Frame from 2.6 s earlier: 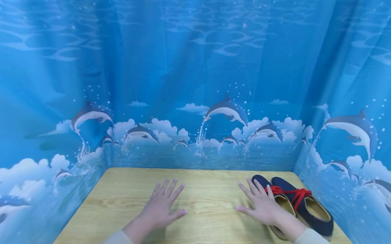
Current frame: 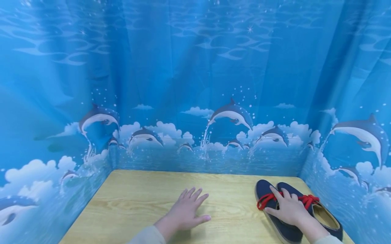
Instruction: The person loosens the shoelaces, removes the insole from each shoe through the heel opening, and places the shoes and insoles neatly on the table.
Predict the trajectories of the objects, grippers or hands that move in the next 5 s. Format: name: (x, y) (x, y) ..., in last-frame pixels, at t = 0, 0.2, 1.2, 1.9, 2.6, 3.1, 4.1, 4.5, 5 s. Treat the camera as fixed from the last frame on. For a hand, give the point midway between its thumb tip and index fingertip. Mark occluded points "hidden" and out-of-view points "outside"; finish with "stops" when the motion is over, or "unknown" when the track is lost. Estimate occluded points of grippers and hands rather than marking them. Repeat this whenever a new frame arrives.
navy canvas shoe: (277, 211) (277, 211) (276, 211) (275, 212) (263, 211) (253, 211) (239, 215) (234, 215) (230, 215)
red shoelace: (265, 201) (265, 201) (265, 201) (266, 207) (254, 212) (245, 219) (229, 223) (226, 224) (226, 221)
left hand: (209, 205) (211, 204) (221, 201) (229, 199) (228, 199) (229, 199) (228, 201) (225, 205) (218, 206)
right hand: (267, 199) (268, 200) (269, 203) (269, 203) (260, 205) (250, 209) (235, 214) (233, 216) (229, 217)

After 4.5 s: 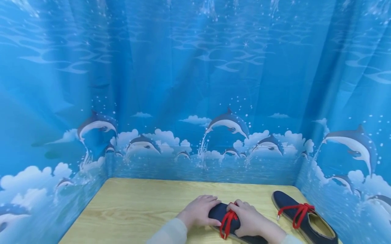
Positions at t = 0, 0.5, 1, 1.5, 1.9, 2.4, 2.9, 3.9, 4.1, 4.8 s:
navy canvas shoe: (232, 222) (227, 223) (221, 223) (216, 223) (213, 225) (210, 225) stops
red shoelace: (228, 221) (224, 221) (218, 221) (213, 221) (210, 222) (208, 223) (209, 218) stops
left hand: (222, 213) (216, 215) (209, 217) (204, 219) (201, 220) (198, 221) (197, 221) (193, 222) stops
right hand: (230, 225) (226, 225) (220, 225) (215, 225) (212, 226) (208, 226) (213, 218) (215, 217) (215, 215) (207, 201)

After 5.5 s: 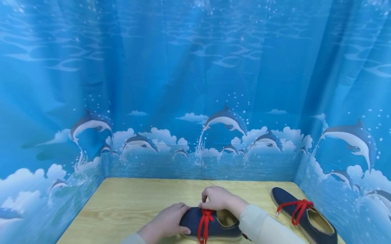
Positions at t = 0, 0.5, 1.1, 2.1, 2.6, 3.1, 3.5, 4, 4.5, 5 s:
red shoelace: (206, 217) (206, 214) (207, 208) (211, 202) (214, 198) (210, 201) (209, 205) (208, 210) stops
right hand: (200, 207) (202, 201) (204, 187) (210, 163) (216, 153) (217, 167) (218, 182) (216, 189) (210, 193) (204, 197)

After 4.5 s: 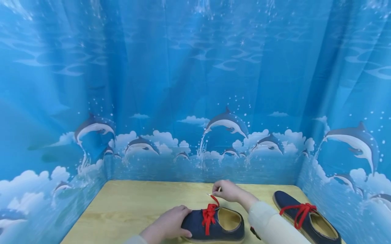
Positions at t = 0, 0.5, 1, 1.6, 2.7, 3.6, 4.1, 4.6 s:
red shoelace: (210, 213) (210, 213) (209, 214) (210, 212) (213, 203) (215, 203) (211, 213) (211, 213)
right hand: (212, 196) (205, 200) (207, 206) (210, 203) (212, 170) (218, 171) (220, 173) (216, 179)

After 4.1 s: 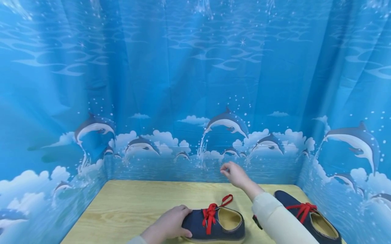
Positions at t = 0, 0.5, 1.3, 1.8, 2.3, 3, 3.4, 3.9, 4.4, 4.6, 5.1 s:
red shoelace: (213, 211) (213, 211) (213, 211) (213, 211) (209, 218) (207, 219) (209, 215) (211, 210) (212, 205) (213, 204) (215, 199)
right hand: (220, 173) (216, 179) (209, 194) (207, 210) (208, 223) (207, 223) (208, 214) (207, 201) (207, 181) (208, 175) (213, 161)

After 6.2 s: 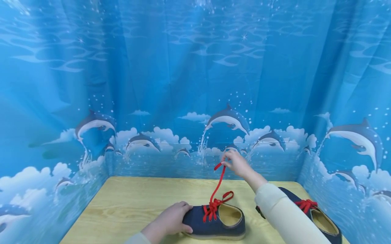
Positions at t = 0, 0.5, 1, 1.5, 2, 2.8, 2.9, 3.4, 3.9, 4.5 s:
right hand: (222, 164) (221, 174) (214, 184) (208, 198) (207, 201) (208, 185) (208, 183) (212, 169) (215, 163) (217, 157)

